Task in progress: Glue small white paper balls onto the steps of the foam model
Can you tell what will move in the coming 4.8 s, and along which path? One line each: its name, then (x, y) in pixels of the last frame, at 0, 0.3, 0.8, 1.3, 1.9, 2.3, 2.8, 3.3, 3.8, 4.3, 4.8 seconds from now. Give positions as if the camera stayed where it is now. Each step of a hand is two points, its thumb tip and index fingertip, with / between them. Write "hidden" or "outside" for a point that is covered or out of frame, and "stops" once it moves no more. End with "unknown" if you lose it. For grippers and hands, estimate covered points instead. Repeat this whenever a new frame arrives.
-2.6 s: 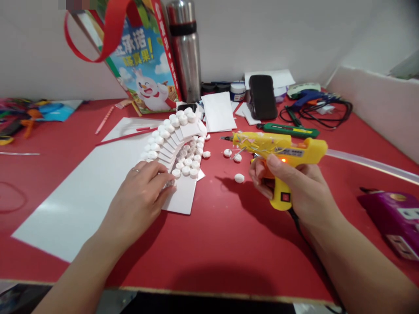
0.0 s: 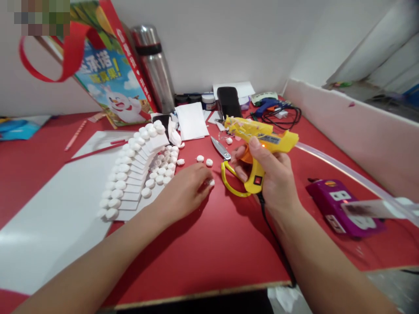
yellow hot glue gun: (261, 145) (258, 144) (246, 149) (225, 164) (220, 169) (219, 169) (220, 169) (220, 170) (225, 161) stops
small white paper ball: (211, 182) (195, 170) (140, 154) (162, 166) (164, 167) (163, 167) (163, 165) (162, 165) (138, 161) (150, 186) (153, 186)
left hand: (212, 184)/(211, 187) (199, 173)/(200, 165) (144, 156)/(143, 147) (166, 169)/(168, 160) (169, 170)/(170, 160) (169, 170)/(171, 160) (169, 169)/(168, 160) (169, 169)/(168, 159) (146, 165)/(146, 156) (154, 191)/(159, 186) (155, 191)/(160, 189)
right hand: (249, 139)/(243, 158) (244, 141)/(237, 158) (232, 148)/(226, 157) (213, 169)/(214, 184) (204, 177)/(219, 197) (203, 176)/(216, 195) (203, 179)/(217, 195) (202, 179)/(215, 195) (211, 164)/(219, 186) stops

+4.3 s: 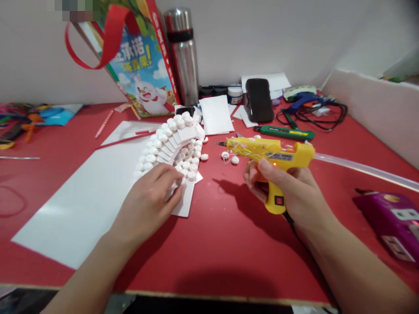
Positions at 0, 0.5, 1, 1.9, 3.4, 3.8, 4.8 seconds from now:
yellow hot glue gun: (275, 158) (275, 158) (275, 159) (274, 158) (277, 157) (292, 150) (321, 142)
left hand: (181, 185)/(185, 181) (181, 185)/(186, 184) (179, 185)/(183, 183) (180, 184)/(185, 181) (173, 184)/(185, 180) (163, 151)/(177, 147) (242, 160)/(241, 163)
right hand: (256, 159)/(262, 187) (255, 161)/(260, 187) (256, 160)/(261, 186) (257, 160)/(255, 178) (258, 158)/(257, 177) (275, 148)/(267, 163) (311, 135)/(288, 153)

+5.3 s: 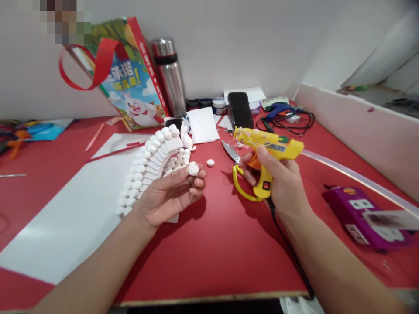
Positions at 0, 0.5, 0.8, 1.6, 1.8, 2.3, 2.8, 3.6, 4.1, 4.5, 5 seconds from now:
yellow hot glue gun: (268, 150) (260, 152) (258, 153) (257, 153) (258, 153) (244, 167) (240, 170) stops
small white paper ball: (193, 169) (199, 174) (194, 173) (171, 158) (167, 160) (183, 163) (187, 166) (185, 167) stops
left hand: (194, 173)/(202, 167) (201, 178)/(203, 170) (199, 177)/(197, 169) (173, 156)/(176, 154) (169, 156)/(174, 159) (186, 164)/(186, 155) (188, 165)/(188, 160) (187, 164)/(184, 162) (187, 167)/(187, 170) (187, 165)/(182, 169) (185, 162)/(183, 164)
right hand: (258, 146)/(249, 164) (251, 149)/(243, 164) (248, 150)/(241, 164) (246, 151)/(240, 162) (246, 151)/(241, 163) (232, 173)/(229, 184) (225, 176)/(233, 195) (226, 176)/(232, 195) (225, 178)/(233, 198) stops

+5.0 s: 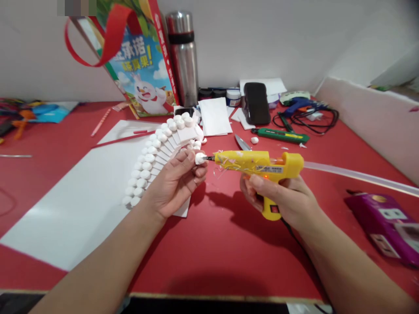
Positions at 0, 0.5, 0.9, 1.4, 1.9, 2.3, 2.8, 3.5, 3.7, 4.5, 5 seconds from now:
yellow hot glue gun: (265, 169) (274, 161) (281, 157) (269, 170) (265, 170) (264, 169) (266, 167) (271, 164) stops
small white paper ball: (200, 158) (203, 162) (190, 168) (198, 165) (199, 165) (196, 162) (182, 166) (192, 177) (192, 177) (188, 184) (189, 183)
left hand: (201, 154)/(197, 155) (204, 158)/(205, 156) (193, 166)/(190, 162) (197, 163)/(198, 160) (198, 164)/(198, 160) (196, 164)/(194, 157) (183, 170)/(182, 161) (187, 186)/(191, 187) (189, 186)/(192, 187) (179, 187)/(182, 185) (181, 184)/(183, 188)
right hand: (247, 175)/(256, 197) (263, 162)/(253, 179) (269, 158)/(258, 175) (255, 178)/(256, 197) (249, 178)/(253, 198) (248, 177)/(253, 198) (250, 173)/(255, 195) (254, 169)/(256, 191) (255, 169)/(255, 189) stops

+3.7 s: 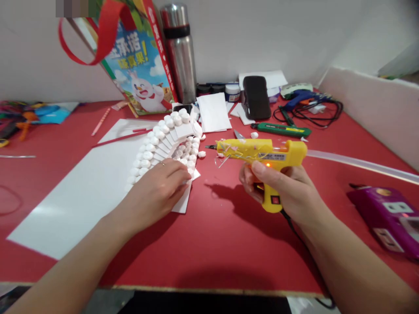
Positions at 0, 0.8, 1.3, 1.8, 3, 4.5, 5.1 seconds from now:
yellow hot glue gun: (267, 158) (269, 157) (269, 156) (270, 156) (319, 137) (265, 159) (263, 160)
small white paper ball: (221, 154) (221, 154) (221, 154) (221, 154) (229, 153) (203, 151) (201, 149)
left hand: (187, 182)/(190, 183) (177, 183)/(180, 181) (179, 181)/(181, 184) (174, 183)/(180, 180) (229, 154)/(226, 156) (204, 154)/(205, 143) (203, 153)/(203, 143)
right hand: (251, 163)/(253, 183) (252, 163)/(254, 182) (251, 162)/(254, 182) (250, 161)/(253, 181) (305, 126)/(289, 150) (248, 165)/(254, 186) (246, 166)/(255, 189)

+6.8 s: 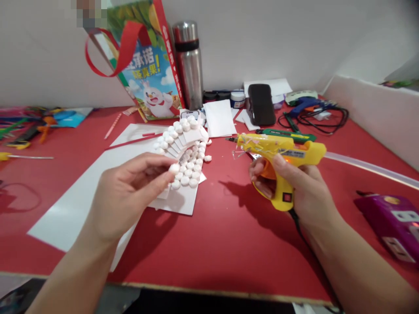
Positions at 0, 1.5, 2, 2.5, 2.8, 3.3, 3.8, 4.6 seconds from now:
yellow hot glue gun: (282, 155) (278, 156) (277, 156) (278, 156) (292, 150) (301, 149) (283, 156) (269, 165)
small white paper ball: (174, 168) (183, 188) (183, 188) (183, 188) hidden hidden hidden hidden
left hand: (175, 174)/(176, 160) (175, 195)/(180, 189) (178, 192)/(182, 189) (184, 190)/(185, 184) (209, 162)/(211, 166) (209, 159)/(211, 165) (213, 163)/(214, 151) (207, 157)/(208, 145)
right hand: (270, 154)/(260, 168) (266, 156)/(257, 170) (266, 156)/(257, 169) (268, 155)/(258, 170) (282, 148)/(271, 160) (289, 145)/(276, 161) (273, 158)/(260, 168) (255, 169)/(258, 190)

